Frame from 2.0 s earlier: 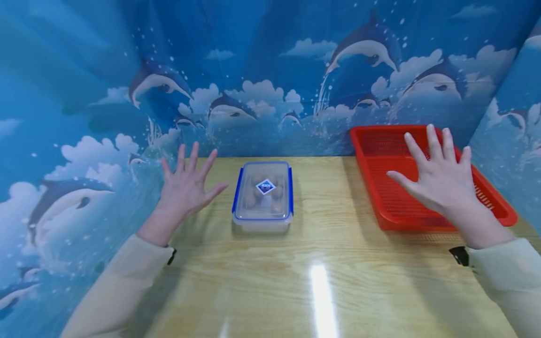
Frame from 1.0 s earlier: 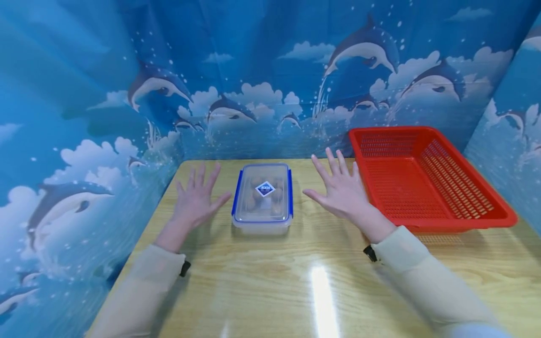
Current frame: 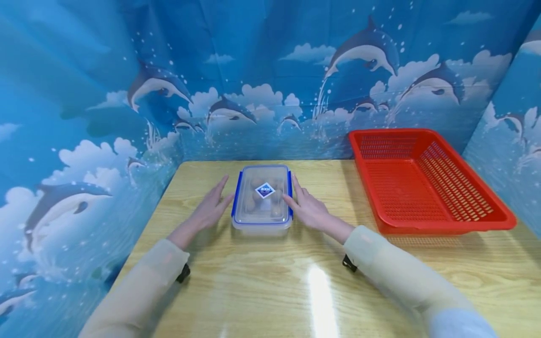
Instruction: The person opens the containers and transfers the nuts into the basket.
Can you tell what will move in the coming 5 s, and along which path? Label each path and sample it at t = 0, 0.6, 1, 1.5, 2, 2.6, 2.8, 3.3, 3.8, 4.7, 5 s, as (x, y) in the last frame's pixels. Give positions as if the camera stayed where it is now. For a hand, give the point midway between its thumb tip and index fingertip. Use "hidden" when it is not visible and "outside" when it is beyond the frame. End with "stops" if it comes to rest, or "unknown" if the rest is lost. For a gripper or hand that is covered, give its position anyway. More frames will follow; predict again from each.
left hand: (228, 184) (237, 188) stops
right hand: (288, 183) (289, 186) (290, 187) (291, 188) (291, 188) (294, 190) (296, 192) (292, 190) (286, 191) stops

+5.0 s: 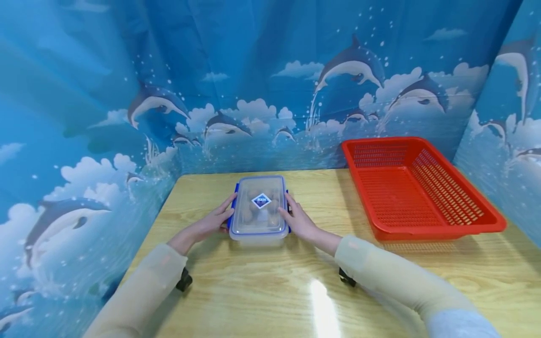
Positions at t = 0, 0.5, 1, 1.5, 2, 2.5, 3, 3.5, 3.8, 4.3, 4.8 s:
clear plastic lid with blue seal and diamond label: (260, 205) (260, 205) (260, 205) (260, 204) (260, 204) (260, 203) (258, 197) (258, 192) (259, 180) (262, 168) (265, 169)
left hand: (233, 202) (230, 203) (231, 201) (237, 202) (238, 202) (238, 201) (232, 197) (228, 193) (229, 184) (237, 177) (239, 179)
right hand: (282, 200) (283, 200) (282, 199) (282, 199) (281, 200) (282, 199) (281, 193) (283, 184) (286, 175) (292, 166) (296, 166)

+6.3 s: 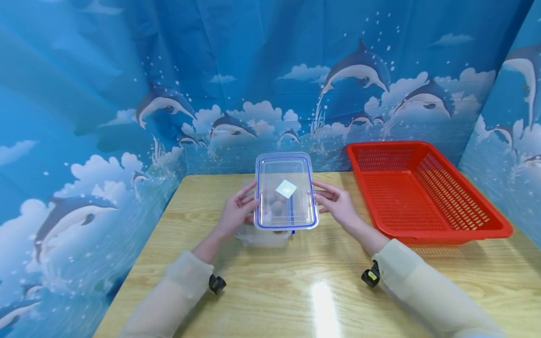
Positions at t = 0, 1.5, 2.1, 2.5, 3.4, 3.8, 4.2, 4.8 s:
clear plastic lid with blue seal and diamond label: (286, 191) (323, 201) (324, 210) (321, 211) (319, 219) stops
clear plastic container with blue latches: (264, 213) (264, 213) (264, 213) (258, 211) (253, 206) stops
left hand: (257, 192) (297, 202) (298, 214) (296, 216) (295, 222) (295, 225) (295, 222) (295, 210)
right hand: (313, 189) (353, 200) (352, 208) (347, 213) (343, 220) (341, 220) (340, 218) (335, 207)

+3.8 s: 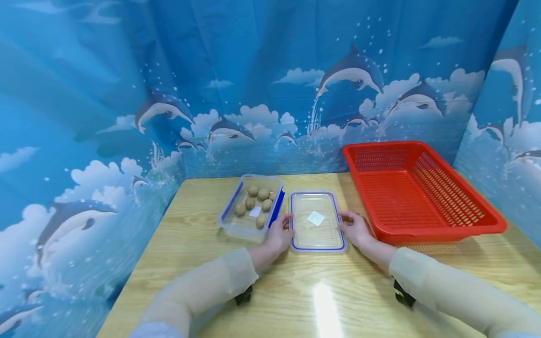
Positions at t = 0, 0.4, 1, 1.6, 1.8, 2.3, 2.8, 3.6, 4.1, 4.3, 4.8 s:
left hand: (293, 225) (294, 222) (293, 211) (268, 195) (254, 188) (233, 186) (231, 193) (234, 205) stops
right hand: (339, 220) (338, 218) (333, 207) (317, 199) (309, 197) (297, 194) (283, 193) (261, 194) (256, 199) (253, 202) (246, 212)

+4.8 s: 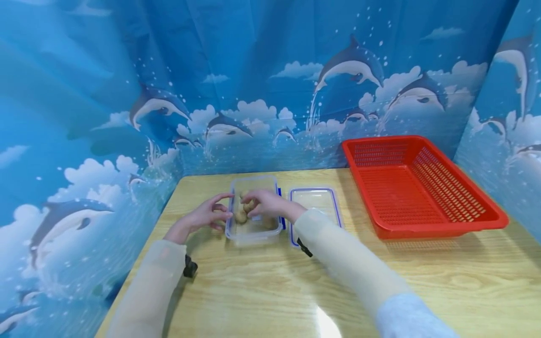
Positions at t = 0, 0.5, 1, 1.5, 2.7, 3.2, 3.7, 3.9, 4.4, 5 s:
light brown walnut: (240, 216) (240, 217) (240, 222) (239, 225) (251, 207) (272, 191) (318, 180) (338, 179) (376, 185) (388, 200)
right hand: (244, 209) (243, 213) (241, 220) (236, 224) (250, 211) (272, 192) (318, 183) (338, 181) (374, 187) (385, 203)

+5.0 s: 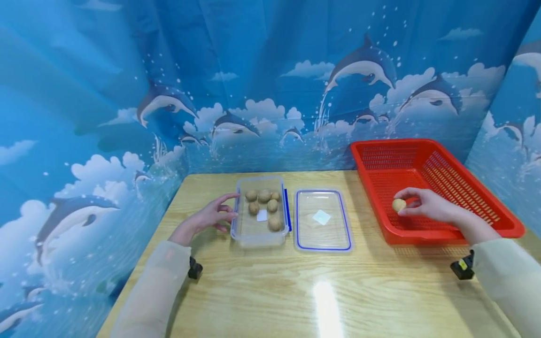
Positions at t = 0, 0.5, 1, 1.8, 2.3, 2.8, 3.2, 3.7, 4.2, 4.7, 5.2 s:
light brown walnut: (399, 205) (398, 211) (395, 216) stops
light brown walnut: (275, 223) (275, 223) (275, 223) (275, 223) (275, 223) (275, 223) (275, 223) (275, 223) (275, 223) (263, 229) (259, 228)
right hand: (395, 207) (393, 211) (392, 216) (383, 188) (341, 186) (301, 193) (283, 193) (270, 207) (270, 218) (262, 228) (259, 229)

